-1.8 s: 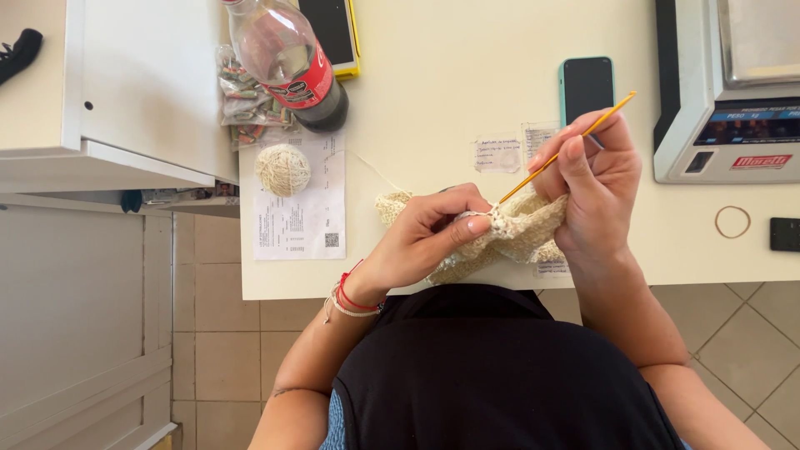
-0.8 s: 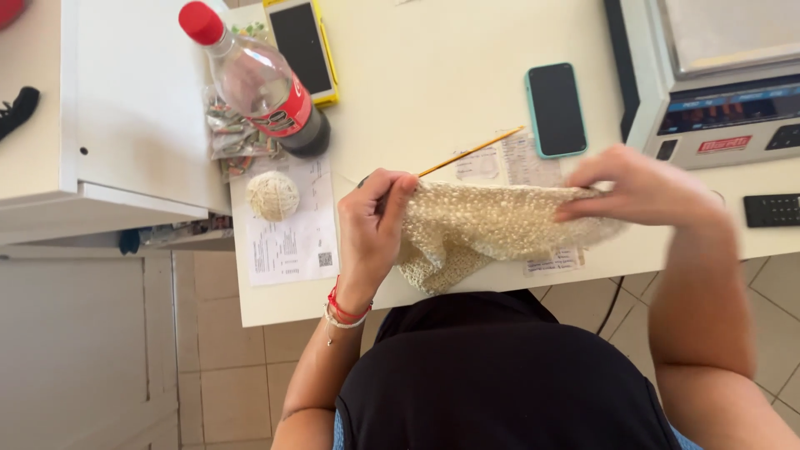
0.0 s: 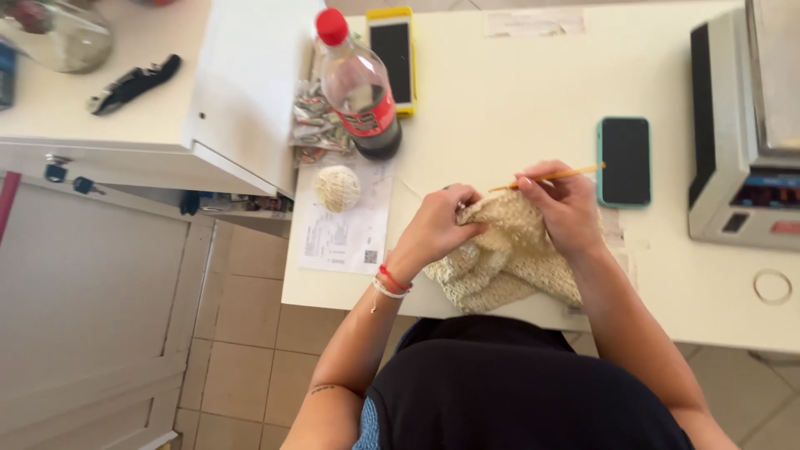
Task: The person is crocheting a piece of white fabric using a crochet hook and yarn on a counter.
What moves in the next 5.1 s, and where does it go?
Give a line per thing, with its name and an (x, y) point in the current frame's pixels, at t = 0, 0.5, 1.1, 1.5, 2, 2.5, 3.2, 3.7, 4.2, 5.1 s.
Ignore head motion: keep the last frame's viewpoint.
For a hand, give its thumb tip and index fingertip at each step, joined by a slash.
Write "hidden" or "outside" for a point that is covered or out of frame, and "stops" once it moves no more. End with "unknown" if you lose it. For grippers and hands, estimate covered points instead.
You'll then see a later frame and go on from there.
orange crochet hook: (548, 177) (538, 181) (574, 186) (630, 198) (594, 246) (627, 213) (633, 207) (637, 190) (622, 196) (639, 221)
cream-white crocheted fabric: (502, 252) (497, 251) (518, 258) (539, 266) (545, 280) (556, 278) (564, 278) (568, 278) (558, 268) (567, 276)
left hand: (484, 231)/(482, 207) (449, 234)/(462, 213) (515, 218)/(489, 236) (531, 225)/(542, 226) (546, 235)/(551, 227) (546, 237)/(543, 230) (559, 255)/(568, 253) (554, 255)/(573, 259) (541, 236)/(545, 229) (550, 250)/(549, 246)
right hand: (518, 184)/(525, 175) (510, 186)/(520, 179) (551, 185)/(557, 181) (597, 194)/(615, 193) (553, 230)/(573, 241) (606, 210)/(631, 212) (627, 207)/(636, 197) (636, 190)/(635, 180) (617, 186)/(628, 190) (622, 220)/(631, 221)

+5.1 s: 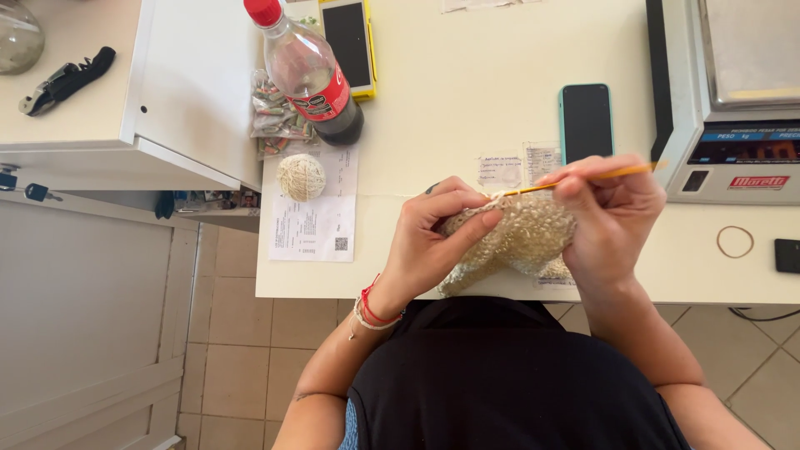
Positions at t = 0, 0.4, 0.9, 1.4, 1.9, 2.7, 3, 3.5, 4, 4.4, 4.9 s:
orange crochet hook: (580, 179) (574, 176) (555, 187) (563, 151) (565, 165) (577, 161) (551, 176) (546, 173) (558, 149) (529, 152) (534, 154)
cream-white crocheted fabric: (515, 240) (514, 240) (507, 238) (515, 239) (497, 231) (504, 232) (500, 230) (496, 229) (507, 239) (499, 239) (491, 235)
left hand: (496, 215)/(496, 212) (486, 205)/(491, 189) (492, 202)/(494, 194) (497, 218)/(504, 227) (485, 193)/(474, 196) (488, 193)/(487, 193) (482, 179)/(474, 174) (486, 188)/(488, 185) (490, 221)/(495, 229) (480, 209)/(489, 224) (470, 187)/(468, 190)
right hand: (563, 179)/(573, 180) (558, 177)/(573, 175) (539, 188)/(555, 182) (569, 138)/(566, 137) (548, 160)/(560, 164) (562, 154)/(575, 159) (530, 166)/(552, 172) (530, 170)/(547, 167) (566, 138)/(567, 132) (535, 136)/(533, 135) (524, 148)/(539, 149)

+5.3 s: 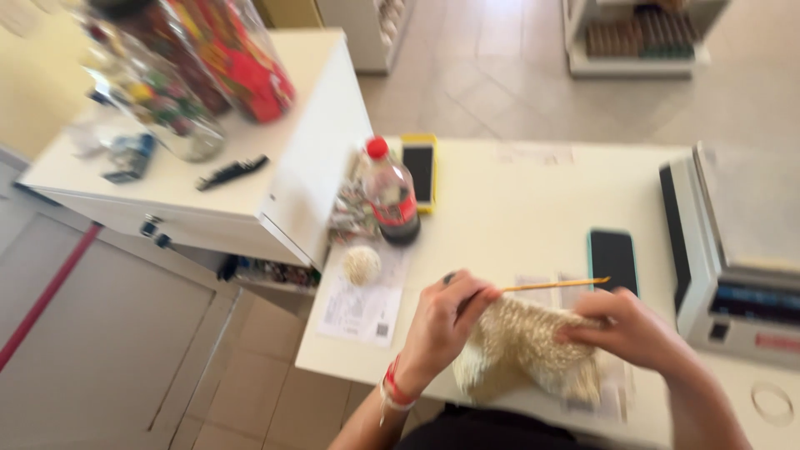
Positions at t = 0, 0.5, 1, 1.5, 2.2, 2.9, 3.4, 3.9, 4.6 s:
orange crochet hook: (552, 285) (603, 316) (588, 273) (506, 292) (572, 269) (603, 266) (629, 300) (615, 299) (591, 331)
cream-white crocheted fabric: (528, 350) (570, 347) (547, 362) (527, 368) (547, 352) (559, 346) stops
left hand: (495, 293)/(493, 299) (518, 308)/(512, 328) (540, 289)/(538, 307) (475, 367)/(448, 354) (547, 344)/(530, 320) (541, 311)/(552, 311) (543, 308)/(544, 306) (556, 318)/(557, 314) (538, 300)/(537, 298)
right hand: (559, 337)/(589, 342) (662, 315)/(675, 326) (563, 274)/(537, 276) (489, 304)/(495, 308) (548, 276)/(546, 273) (580, 271)/(592, 266) (582, 297)/(605, 294) (573, 300)/(598, 297) (548, 316)/(574, 329)

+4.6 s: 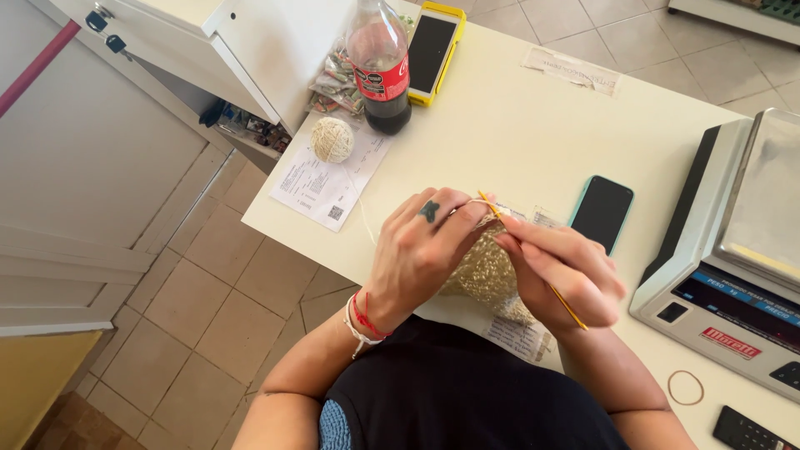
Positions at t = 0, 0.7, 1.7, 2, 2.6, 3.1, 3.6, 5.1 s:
orange crochet hook: (534, 260) (592, 187) (530, 246) (598, 206) (517, 232) (582, 188) (562, 200) (552, 260)
cream-white crocheted fabric: (488, 273) (511, 278) (491, 276) (505, 267) (495, 270) (516, 276) (498, 267) (495, 262)
left hand: (488, 211)/(487, 209) (504, 253)/(521, 257) (495, 229)/(494, 218) (489, 227)/(490, 221) (501, 216)/(501, 207) (498, 249)/(506, 257) (473, 244)/(473, 230) (485, 202)/(479, 204)
right hand: (493, 233)/(515, 253) (597, 187)/(596, 177) (507, 232)/(520, 237) (587, 204)/(596, 205) (496, 222)/(505, 235) (581, 183)/(590, 176) (556, 190)/(576, 190) (539, 250)/(554, 254)

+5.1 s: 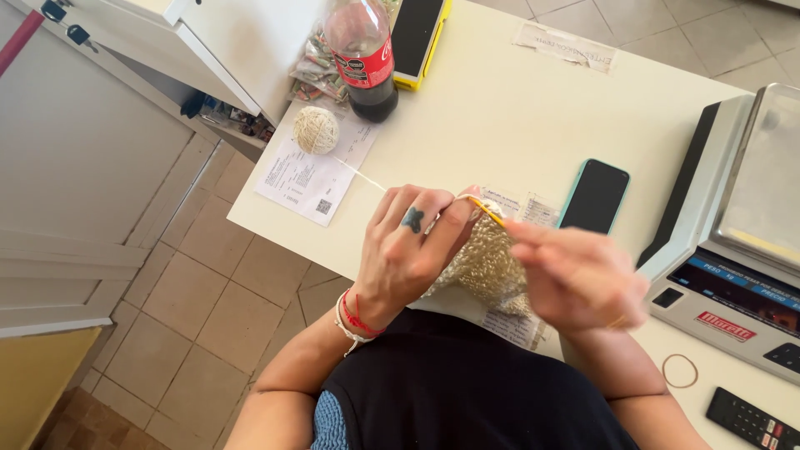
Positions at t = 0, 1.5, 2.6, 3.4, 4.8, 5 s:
orange crochet hook: (545, 260) (575, 172) (568, 195) (571, 194) (576, 171) (592, 197)
cream-white crocheted fabric: (485, 262) (522, 256) (496, 258) (500, 254) (509, 257) (501, 260)
left hand: (474, 199)/(467, 201) (505, 221)/(512, 212) (472, 210)/(473, 203) (483, 196)/(480, 187) (497, 220)/(498, 208) (480, 216)/(480, 211)
right hand: (531, 249)/(547, 255) (584, 163)/(596, 171) (540, 188)/(561, 193) (561, 187)/(588, 191) (593, 154)/(599, 159) (604, 191)/(609, 195)

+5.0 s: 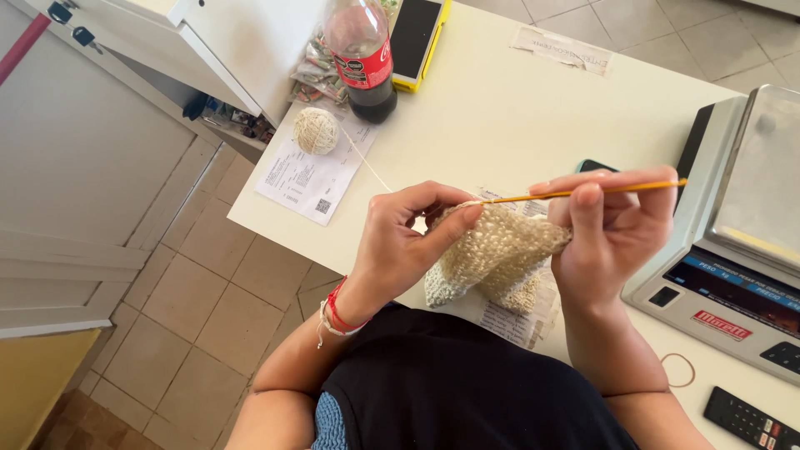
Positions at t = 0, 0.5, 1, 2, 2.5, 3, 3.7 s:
orange crochet hook: (582, 193) (566, 249) (544, 259) (547, 237) (568, 192) (556, 179) (542, 178)
cream-white crocheted fabric: (495, 255) (486, 259) (479, 260) (486, 256) (506, 262) (513, 270) (501, 259)
left hand: (474, 211)/(474, 207) (468, 213)/(465, 209) (474, 215)/(469, 208) (470, 195)/(464, 181) (486, 234)/(489, 222) (499, 242)/(500, 259) (486, 218)/(474, 213)
right hand: (593, 186)/(599, 191) (560, 247)/(572, 240) (517, 252)/(539, 256) (544, 231)/(538, 228) (581, 190)/(590, 183) (574, 158)/(566, 159) (556, 162)/(564, 173)

